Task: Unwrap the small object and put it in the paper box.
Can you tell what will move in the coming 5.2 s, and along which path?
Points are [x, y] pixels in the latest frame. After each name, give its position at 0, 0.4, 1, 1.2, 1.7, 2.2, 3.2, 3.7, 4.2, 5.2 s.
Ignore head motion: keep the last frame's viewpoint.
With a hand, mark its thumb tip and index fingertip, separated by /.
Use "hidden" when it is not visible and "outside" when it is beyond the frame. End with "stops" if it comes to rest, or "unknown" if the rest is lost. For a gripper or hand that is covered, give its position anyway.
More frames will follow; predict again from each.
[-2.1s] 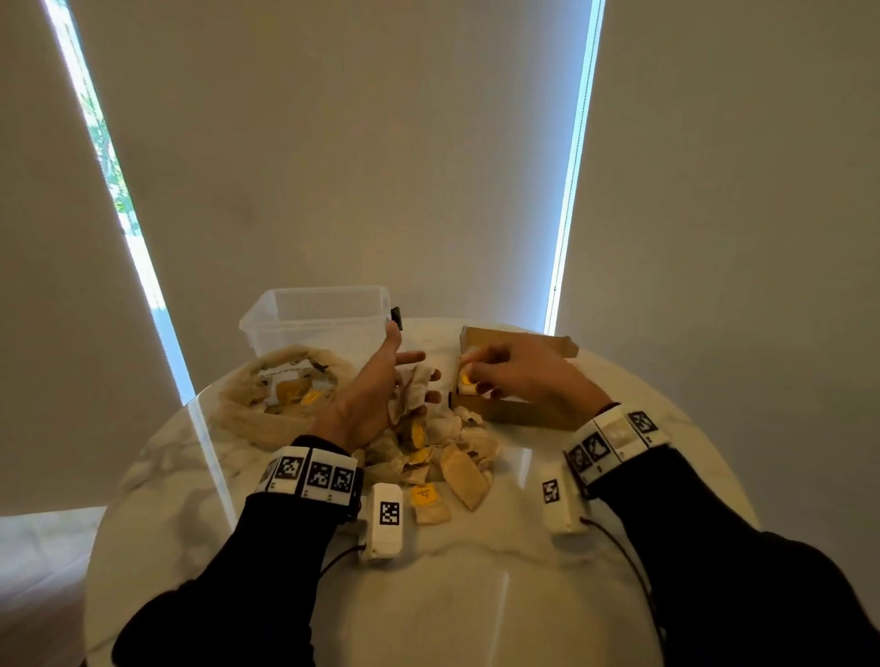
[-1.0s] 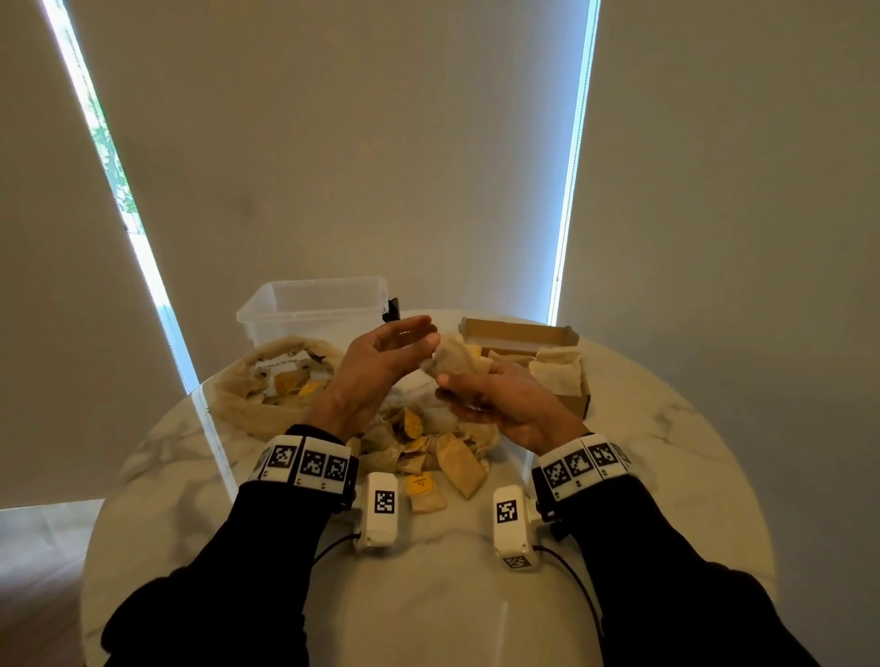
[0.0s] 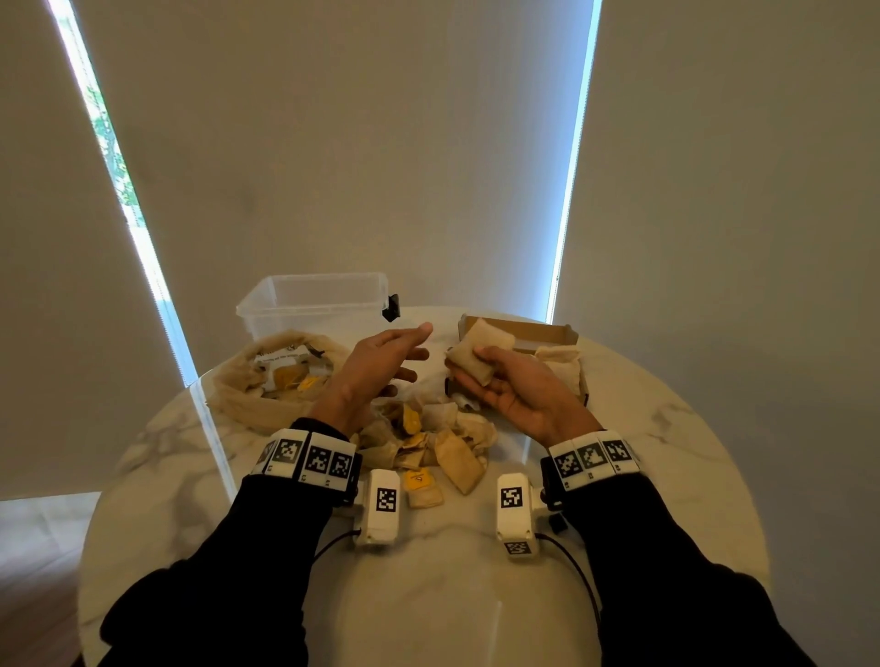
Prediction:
beige tea bag: [480, 349] [463, 357] [445, 368] [452, 367] [489, 340] [505, 356] [500, 364] [498, 368] hidden hidden
left hand: [425, 320]/[428, 330] [442, 350]/[438, 350] [441, 361]/[432, 363] [435, 361]/[432, 361] [431, 347]/[430, 353] [429, 346]/[430, 352] [430, 346]/[431, 352] [402, 315]/[411, 329] [360, 407]/[346, 423] [417, 343]/[419, 351]
right hand: [476, 352]/[474, 349] [475, 356]/[463, 352] [455, 355]/[446, 360] [460, 371]/[454, 369] [495, 358]/[496, 339] [518, 365]/[517, 352] [525, 368]/[507, 365] [513, 365]/[501, 362] [405, 425]/[406, 411] [459, 359]/[451, 358]

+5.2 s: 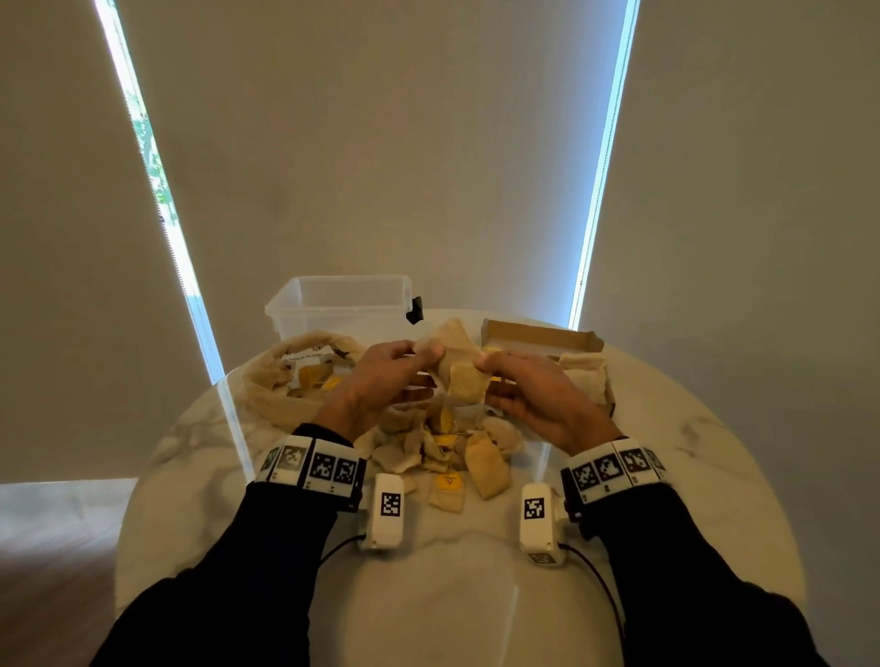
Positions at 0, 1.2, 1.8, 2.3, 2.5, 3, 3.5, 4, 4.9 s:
beige tea bag: [461, 363] [459, 364] [458, 366] [457, 377] [495, 341] [524, 355] [527, 365] [514, 369] [531, 366]
left hand: [439, 345]/[441, 354] [450, 371]/[440, 357] [449, 389]/[454, 372] [447, 378]/[453, 359] [436, 361]/[444, 351] [432, 360]/[441, 353] [432, 361]/[440, 354] [425, 356]/[434, 350] [366, 425]/[389, 399]
right hand: [481, 363]/[473, 362] [468, 373]/[467, 365] [468, 388]/[482, 346] [468, 389]/[459, 369] [512, 356]/[504, 336] [537, 365]/[526, 350] [540, 354]/[531, 348] [522, 371]/[527, 378] [449, 389]/[441, 376]

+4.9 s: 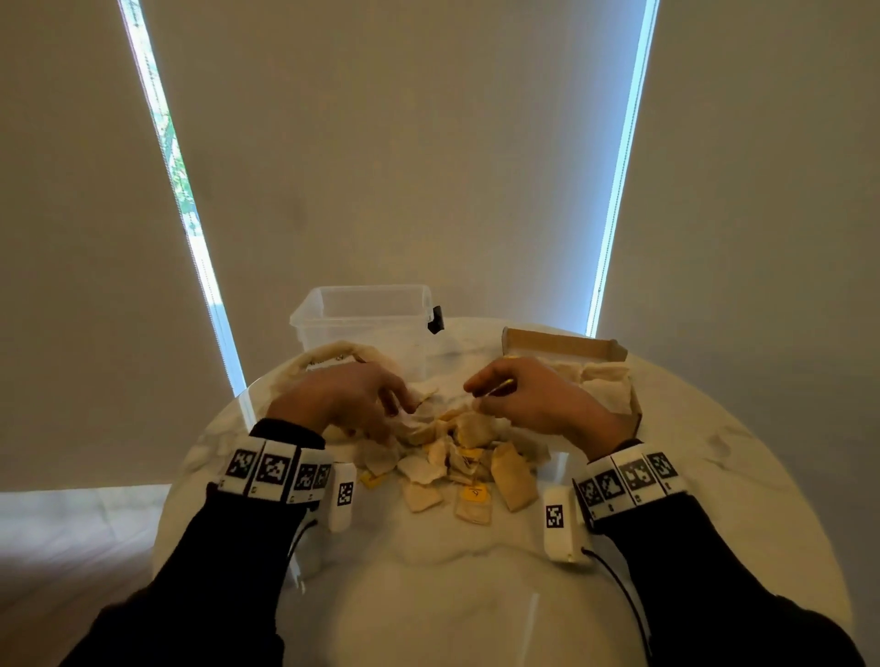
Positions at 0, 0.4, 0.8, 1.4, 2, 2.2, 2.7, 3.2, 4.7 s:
beige tea bag: hidden hidden [500, 393] [502, 403] [512, 371] [506, 373] [500, 371] [501, 370] [486, 394]
left hand: [391, 437]/[412, 410] [448, 385]/[435, 384] [392, 460]/[392, 431] [420, 402]/[427, 391] [500, 367]/[504, 326] [487, 375]/[491, 351] [478, 393]/[481, 376] [484, 386]/[467, 357] [478, 398]/[483, 377]
right hand: [474, 401]/[466, 387] [455, 407]/[456, 370] [494, 408]/[495, 403] [490, 411]/[483, 406] [514, 362]/[515, 358] [507, 363]/[507, 361] [498, 385]/[511, 378] [507, 382]/[526, 363] [505, 394]/[490, 380]

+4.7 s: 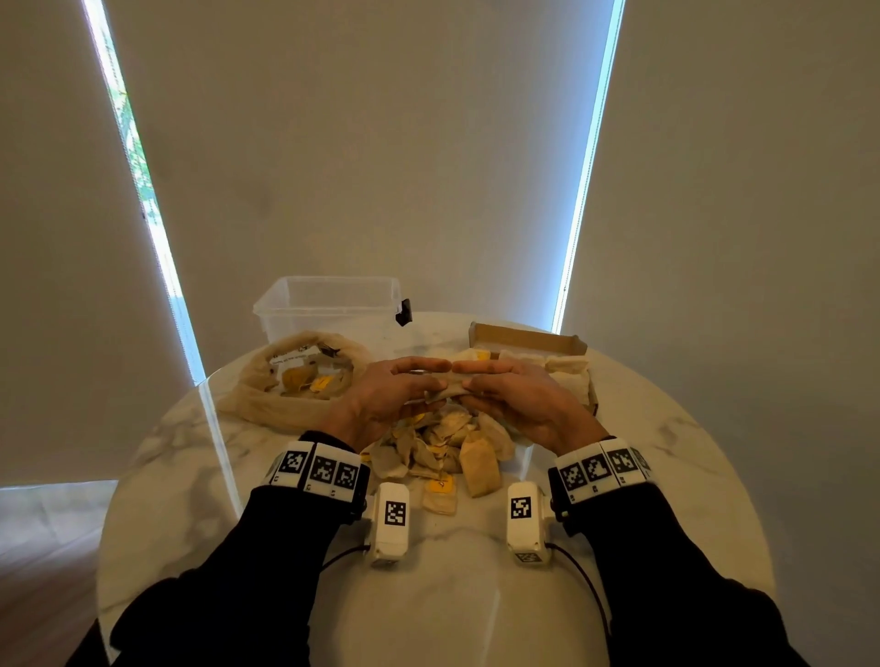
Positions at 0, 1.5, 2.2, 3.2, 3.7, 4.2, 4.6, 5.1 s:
beige tea bag: [451, 384] [561, 363] [560, 379] hidden hidden hidden hidden hidden
beige tea bag: hidden hidden hidden hidden hidden [456, 360] [475, 374] [462, 385]
left hand: [443, 387]/[449, 367] [433, 364]/[439, 356] [422, 357]/[428, 349] [423, 342]/[421, 341] [467, 473]/[465, 443] [443, 369]/[447, 373] [453, 366]/[459, 369] [466, 382]/[465, 381]
right hand: [470, 383]/[456, 370] [568, 362]/[569, 360] [555, 375]/[546, 377] [487, 386]/[488, 388] [472, 404]/[469, 387] [471, 383]/[466, 351] [469, 363]/[467, 366] [471, 369]/[475, 341]

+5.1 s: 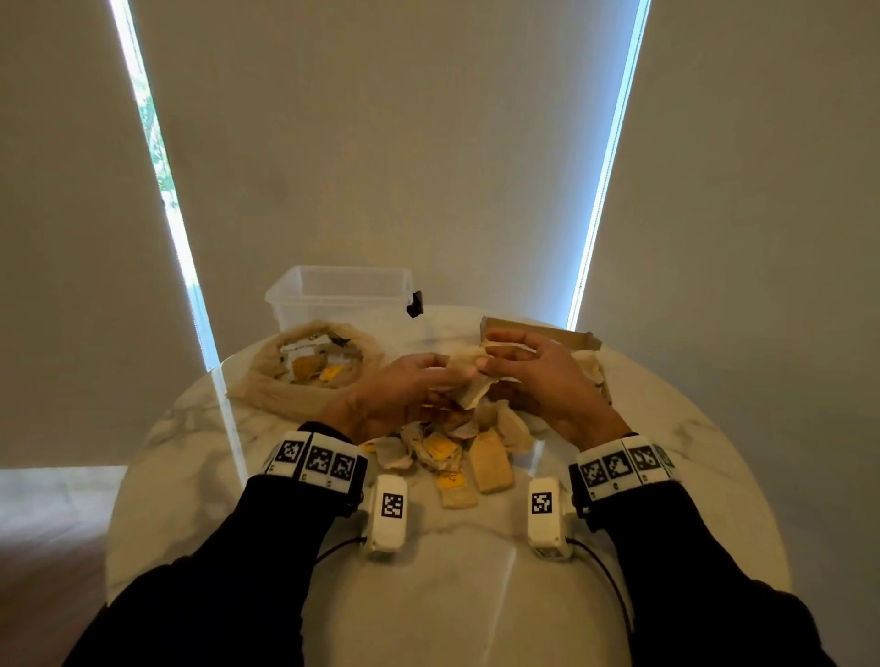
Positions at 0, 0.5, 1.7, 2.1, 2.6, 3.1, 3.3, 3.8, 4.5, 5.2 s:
beige tea bag: [470, 378] [467, 368] [455, 372] [460, 375] [456, 378] [561, 355] [566, 369] [572, 377] [569, 377] [584, 380]
left hand: [474, 375]/[474, 375] [469, 380]/[464, 375] [458, 388]/[446, 360] [457, 391]/[452, 352] [458, 395]/[459, 359] [447, 358]/[451, 347] [447, 360]/[451, 348] [449, 363]/[453, 349] [432, 346]/[439, 336] [404, 459]/[411, 423]
right hand: [480, 362]/[485, 334] [484, 362]/[495, 355] [474, 385]/[460, 367] [480, 384]/[468, 364] [472, 389]/[464, 369] [575, 363]/[559, 343] [580, 370]/[563, 355] [594, 375]/[584, 364] [569, 368]/[566, 366] [458, 437]/[455, 413]

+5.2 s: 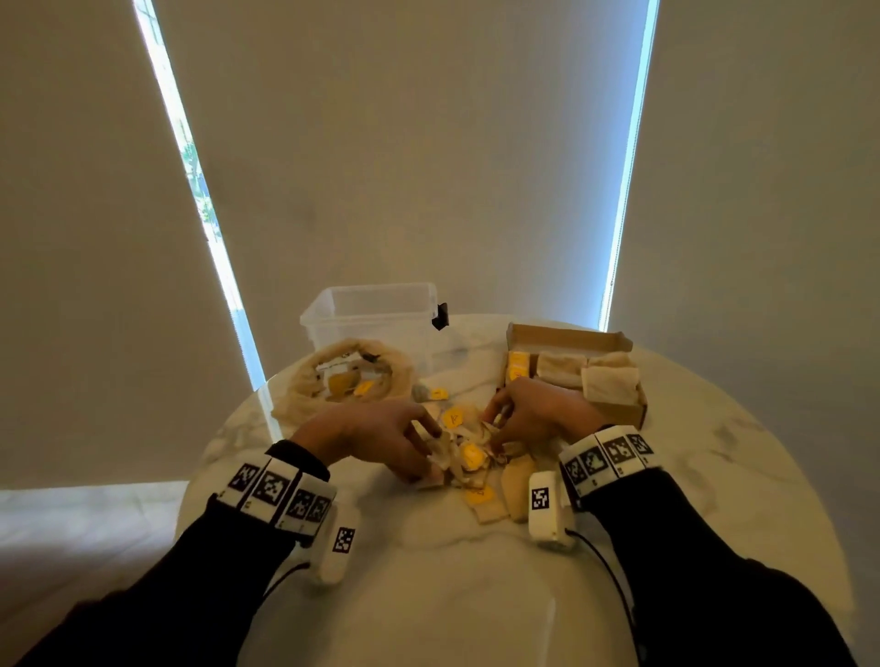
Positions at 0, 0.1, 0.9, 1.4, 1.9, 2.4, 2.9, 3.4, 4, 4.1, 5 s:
beige tea bag: hidden hidden hidden hidden hidden hidden [373, 376] [499, 364] [489, 378] [493, 373] [480, 360]
left hand: [432, 470]/[439, 434] [439, 460]/[441, 429] [451, 445]/[451, 409] [438, 400]/[440, 391] [354, 390]/[353, 368] [376, 392]/[371, 390] [392, 355]/[378, 355] [504, 366]/[488, 339] [465, 358]/[475, 363] [461, 370]/[478, 363] [476, 368]/[459, 355]
right hand: [485, 446]/[483, 423] [490, 436]/[491, 424] [525, 399]/[527, 402] [517, 425]/[515, 407] [505, 390]/[502, 386] [495, 392]/[490, 388] [491, 376]/[488, 375] [506, 343]/[501, 349] [509, 343]/[493, 345] [515, 335]/[495, 338] [495, 375]/[506, 354]

